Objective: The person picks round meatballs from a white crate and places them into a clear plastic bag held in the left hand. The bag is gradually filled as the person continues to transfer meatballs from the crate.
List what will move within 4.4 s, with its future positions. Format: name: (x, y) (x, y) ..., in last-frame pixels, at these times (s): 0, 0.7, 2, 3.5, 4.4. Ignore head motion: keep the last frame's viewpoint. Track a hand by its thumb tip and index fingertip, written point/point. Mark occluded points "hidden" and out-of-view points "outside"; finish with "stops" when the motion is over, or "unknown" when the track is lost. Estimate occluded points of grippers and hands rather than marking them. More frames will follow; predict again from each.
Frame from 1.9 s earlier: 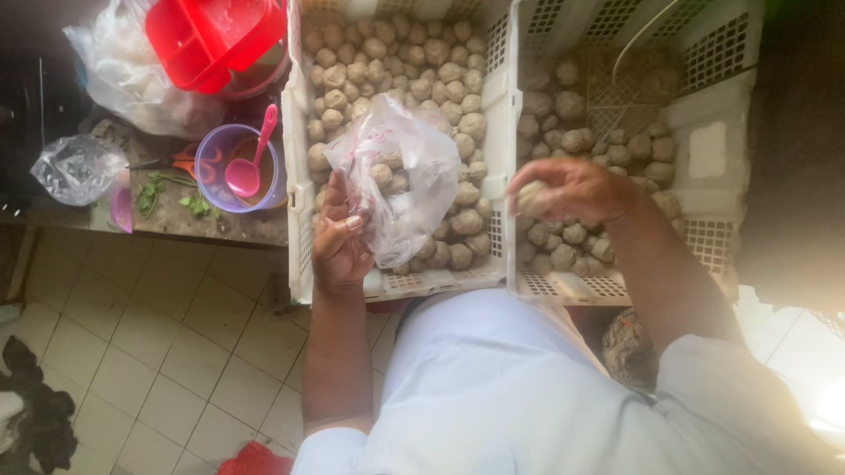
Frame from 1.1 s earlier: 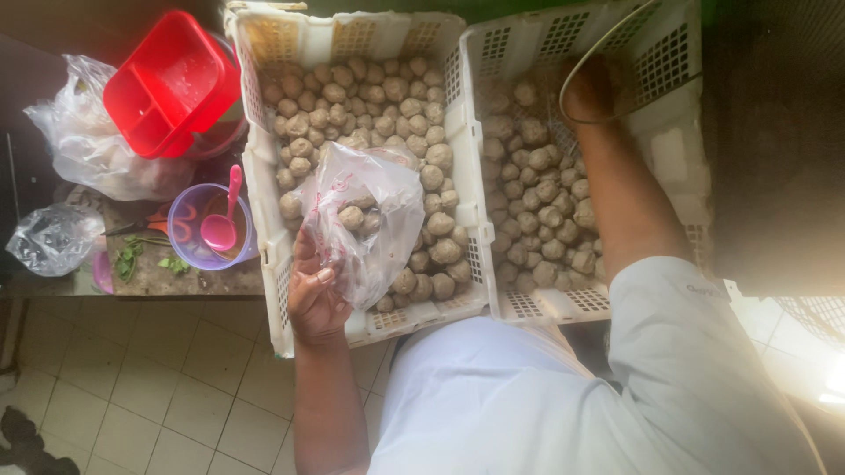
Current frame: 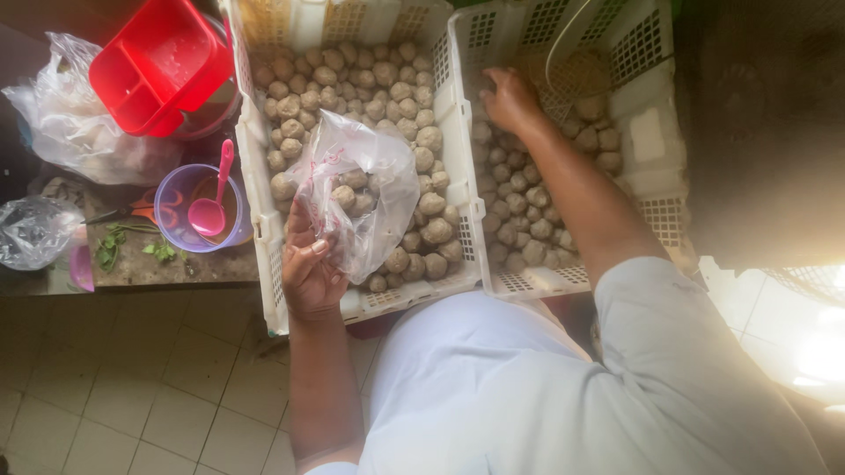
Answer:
right hand: (483, 93)/(486, 74) (485, 169)/(462, 181) (494, 155)/(472, 153) (420, 228)/(397, 207) (521, 85)/(515, 77)

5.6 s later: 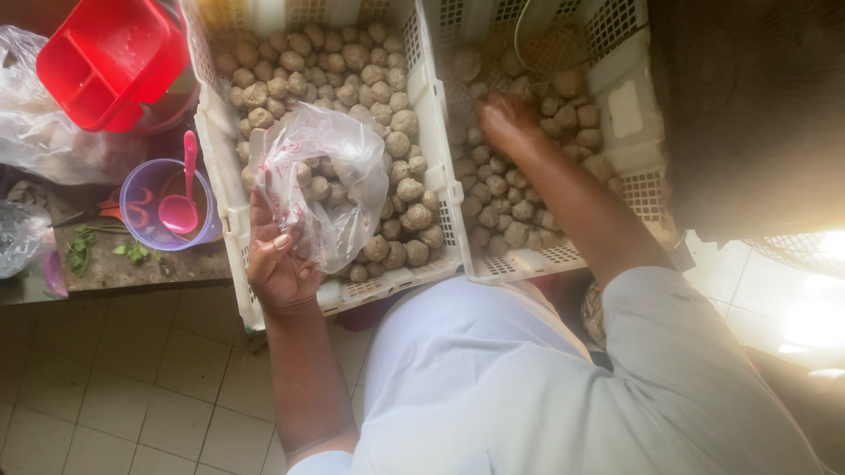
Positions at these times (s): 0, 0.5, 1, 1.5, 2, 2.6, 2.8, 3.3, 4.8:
right hand: (496, 113)/(489, 111) (489, 130)/(491, 133) (362, 173)/(352, 168) (507, 138)/(510, 127) (489, 111)/(480, 110) (463, 138)/(457, 130) (486, 127)/(485, 112) (468, 165)/(447, 164) (550, 102)/(527, 109)

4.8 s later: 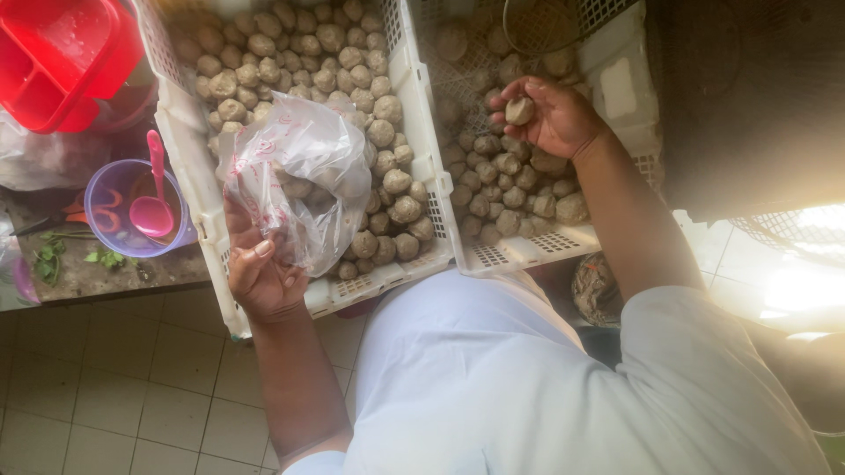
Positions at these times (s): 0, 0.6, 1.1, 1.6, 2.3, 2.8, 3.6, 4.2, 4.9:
right hand: (532, 84)/(509, 92) (306, 211)/(290, 183) (496, 122)/(485, 115) (366, 204)/(344, 201) (531, 102)/(536, 93) (522, 99)/(524, 89) (327, 219)/(305, 185) (459, 96)/(458, 83) (308, 212)/(293, 160)

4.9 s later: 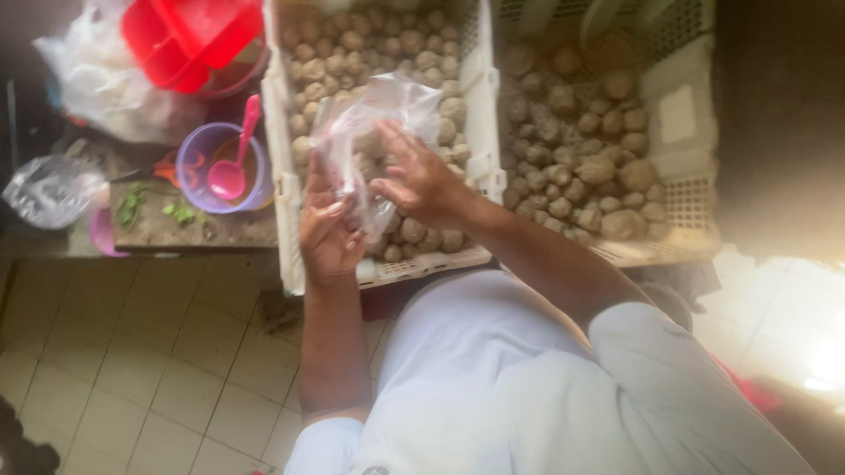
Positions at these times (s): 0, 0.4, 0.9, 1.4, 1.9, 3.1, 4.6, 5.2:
clear plastic bag: (375, 142) (373, 147) (370, 146) (363, 145) (400, 171) (387, 162) (381, 156) (376, 152)
round meatball: hidden hidden (560, 124) (343, 177) hidden hidden hidden hidden
left hand: (336, 209)/(320, 142) (335, 206)/(318, 138) (335, 207)/(317, 140) (320, 196)/(303, 145) (335, 210)/(334, 162) (337, 204)/(338, 174) (327, 205)/(334, 166) (328, 205)/(334, 163)
right hand: (377, 187)/(372, 139) (578, 125)/(586, 112) (561, 123)/(564, 117) (355, 176)/(349, 172) (576, 139)/(573, 124) (576, 167)/(570, 143) (575, 173)/(563, 149) (551, 182)/(536, 162)

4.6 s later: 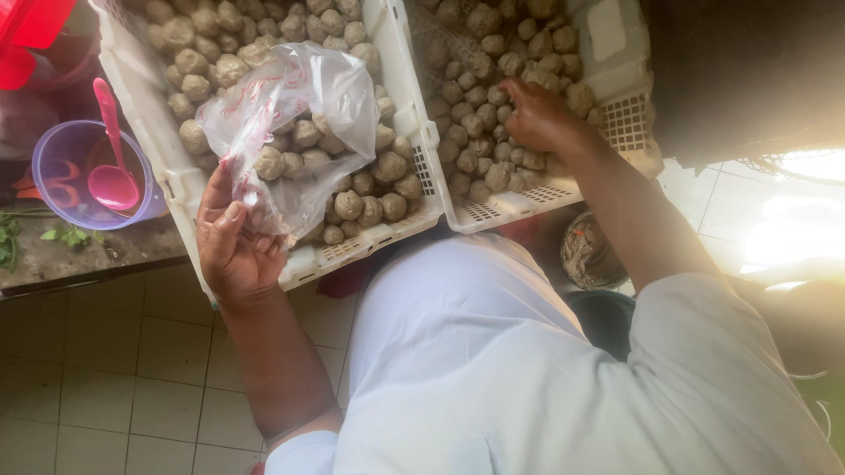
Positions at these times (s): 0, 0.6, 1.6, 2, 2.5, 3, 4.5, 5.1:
round meatball: hidden hidden hidden hidden hidden hidden (476, 123) (340, 188)
left hand: (236, 207)/(235, 157) (237, 207)/(234, 154) (255, 210)/(236, 144) (257, 210)/(238, 143) (251, 215)/(227, 143) (251, 207)/(225, 139) (250, 212)/(222, 143) (261, 214)/(237, 144)
right hand: (517, 119)/(501, 94) (490, 137)/(471, 117) (501, 86)/(491, 62) (469, 140)/(466, 128) (340, 189)/(323, 167) (453, 138)/(450, 117) (479, 134)/(473, 121) (349, 191)/(325, 183)

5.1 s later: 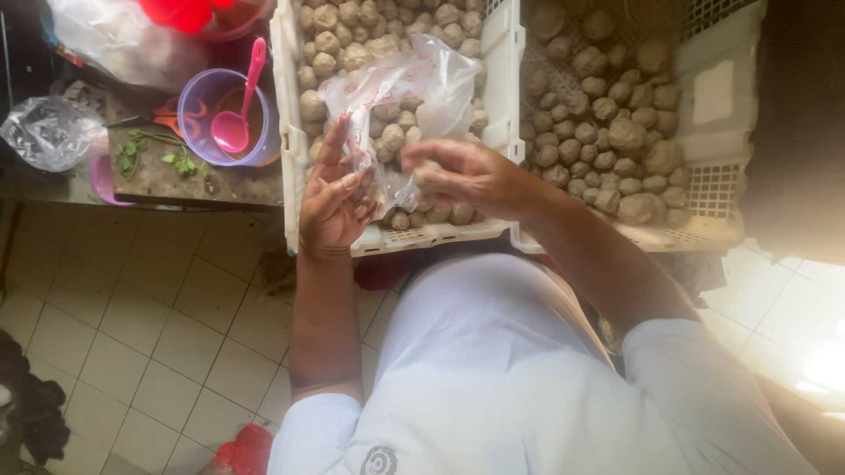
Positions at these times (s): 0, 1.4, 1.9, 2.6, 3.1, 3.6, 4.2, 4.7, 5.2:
round meatball: hidden hidden hidden (603, 159) (415, 145) hidden hidden hidden hidden
left hand: (352, 181)/(345, 114) (349, 178)/(336, 111) (353, 178)/(340, 110) (350, 177)/(336, 109) (352, 179)/(345, 108) (343, 178)/(330, 110) (347, 179)/(331, 108) (348, 179)/(331, 103) (351, 183)/(336, 109)
right hand: (435, 177)/(413, 166) (489, 115)/(482, 98) (575, 182)/(572, 164) (608, 179)/(603, 159) (419, 157)/(406, 129) (592, 146)/(596, 126) (587, 152)/(562, 134) (558, 192)/(553, 175) (514, 153)/(489, 149)

